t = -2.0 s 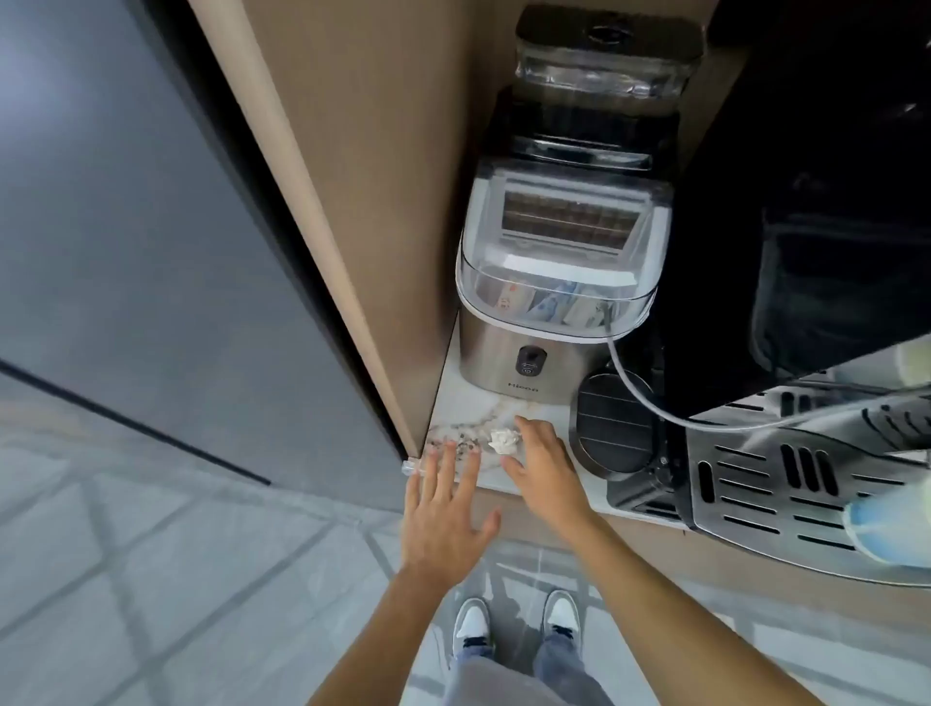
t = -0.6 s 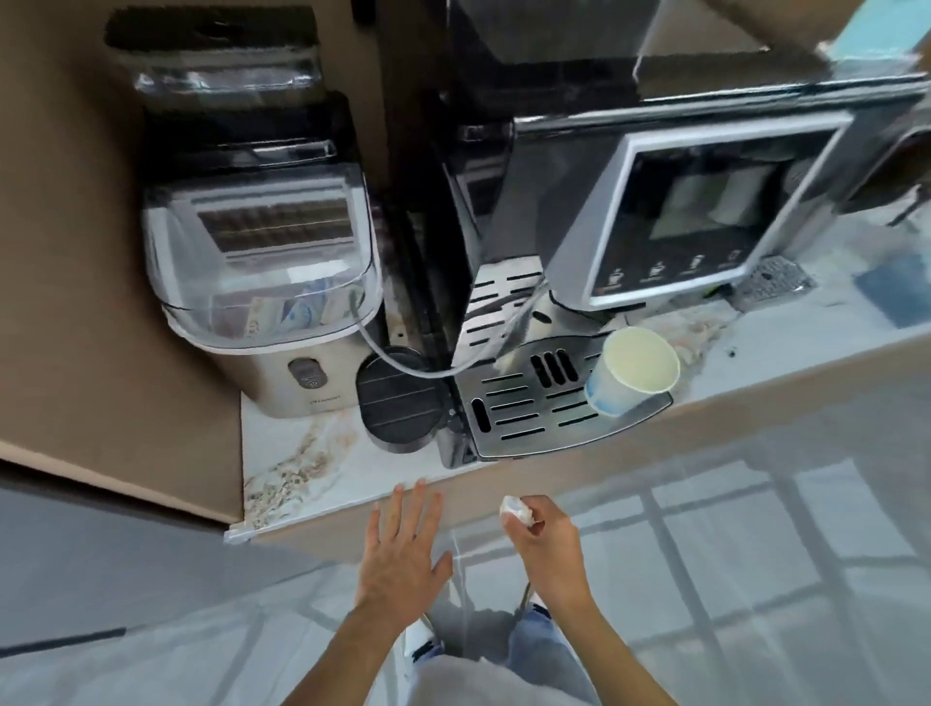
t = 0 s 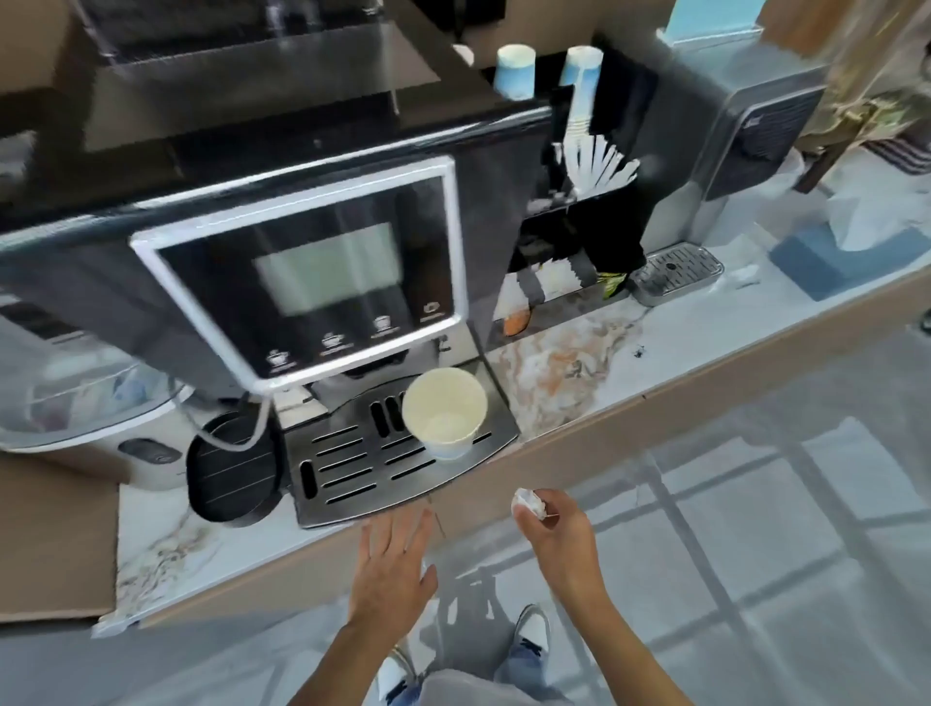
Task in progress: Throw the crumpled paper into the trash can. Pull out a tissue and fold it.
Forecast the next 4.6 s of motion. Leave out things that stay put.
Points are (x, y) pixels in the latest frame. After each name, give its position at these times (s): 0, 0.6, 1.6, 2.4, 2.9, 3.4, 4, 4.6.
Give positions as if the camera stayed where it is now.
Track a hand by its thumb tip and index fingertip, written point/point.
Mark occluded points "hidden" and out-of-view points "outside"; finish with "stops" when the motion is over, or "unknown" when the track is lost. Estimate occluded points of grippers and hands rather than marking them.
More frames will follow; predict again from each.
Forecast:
crumpled white paper ball: (528, 502) (662, 448) (849, 321) (821, 183) (772, 159) (731, 173) (717, 197) (717, 197)
white tissue: (867, 218) (867, 218) (867, 218) (867, 218) (867, 218) (867, 218) (867, 218) (876, 192)
left hand: (432, 591)/(423, 531) (562, 507)/(561, 450) (728, 353)/(742, 324) (772, 310)/(759, 289) (785, 312)/(766, 290) (794, 308)/(762, 291) (778, 299)/(752, 280) (784, 287)/(752, 266)
right hand: (518, 505)/(521, 505) (665, 445)/(666, 445) (863, 297)/(860, 304) (854, 155)/(850, 156) (802, 135)/(807, 131) (778, 145)/(769, 142) (896, 205)/(885, 206) (899, 184)/outside

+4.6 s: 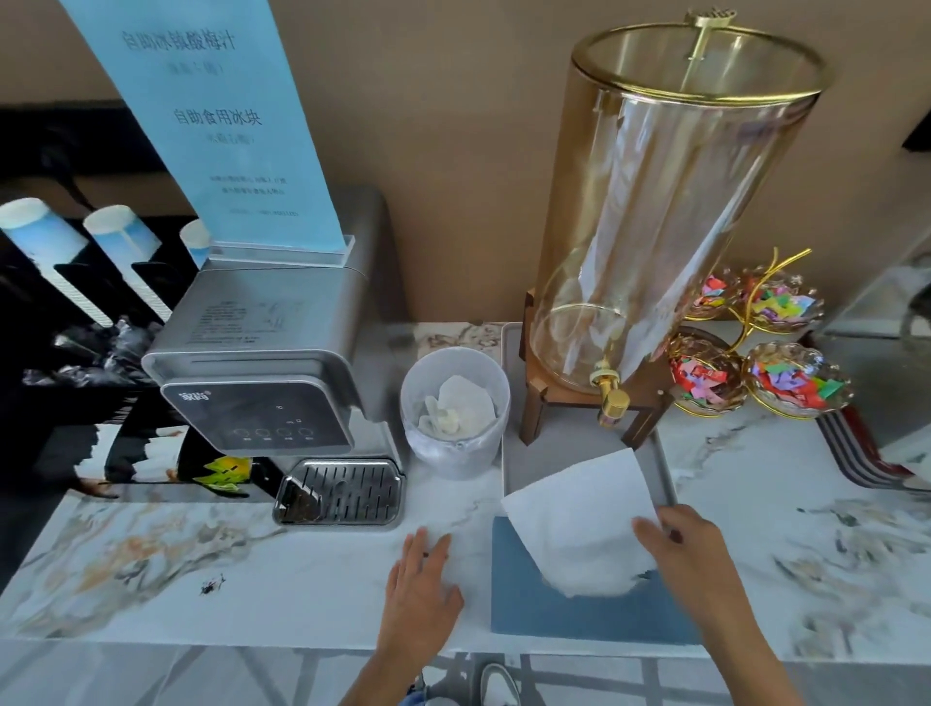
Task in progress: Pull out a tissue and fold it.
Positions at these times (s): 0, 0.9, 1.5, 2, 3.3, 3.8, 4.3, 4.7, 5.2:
white tissue: (582, 524) (436, 548) (230, 635) (182, 651) (199, 631) (199, 603) (179, 624) (173, 635) (184, 643)
left hand: (455, 587)/(447, 533) (370, 587)/(351, 557) (164, 702)/(147, 694) outside (157, 679)/(152, 694) (181, 621)/(175, 610) (159, 645)/(179, 612) (150, 649)/(181, 622) (143, 685)/(178, 642)
right hand: (639, 524)/(664, 552) (491, 507)/(498, 488) (265, 579)/(247, 568) (197, 563)/(188, 573) (208, 633)/(190, 589) (204, 629)/(199, 590) (184, 662)/(174, 629) (172, 677)/(168, 650) outside/(171, 693)

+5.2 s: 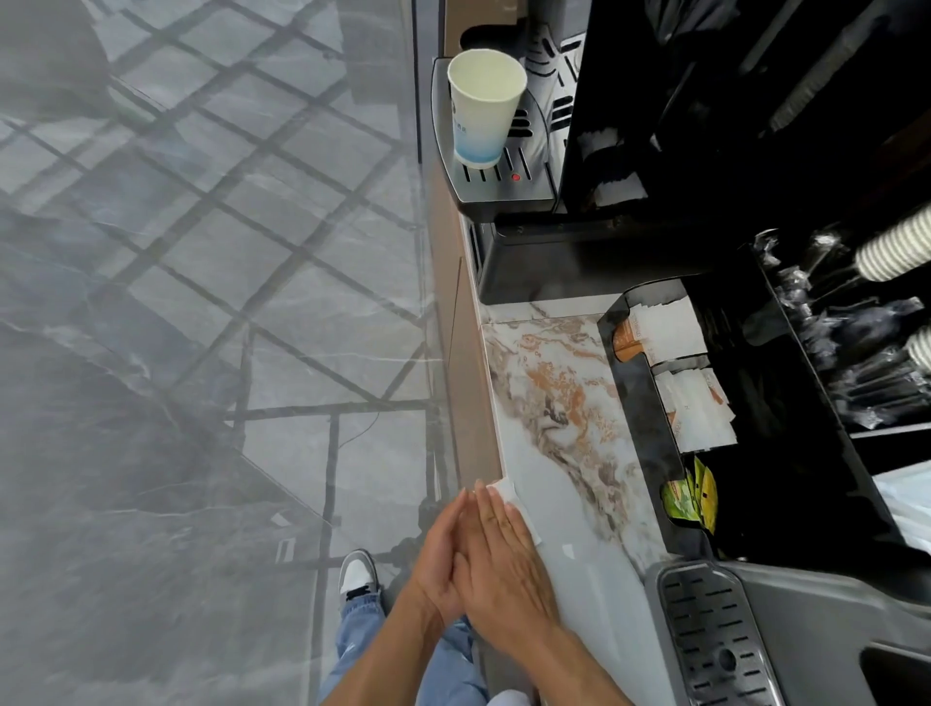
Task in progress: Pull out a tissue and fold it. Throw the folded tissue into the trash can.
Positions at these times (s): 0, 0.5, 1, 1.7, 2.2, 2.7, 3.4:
white tissue: (509, 502) (488, 514) (502, 536) outside outside outside outside
left hand: (479, 496)/(512, 502) (437, 502)/(484, 508) (483, 525)/(515, 520) outside outside outside outside
right hand: (459, 551)/(467, 504) (409, 571)/(437, 500) (455, 568)/(465, 503) outside outside outside outside

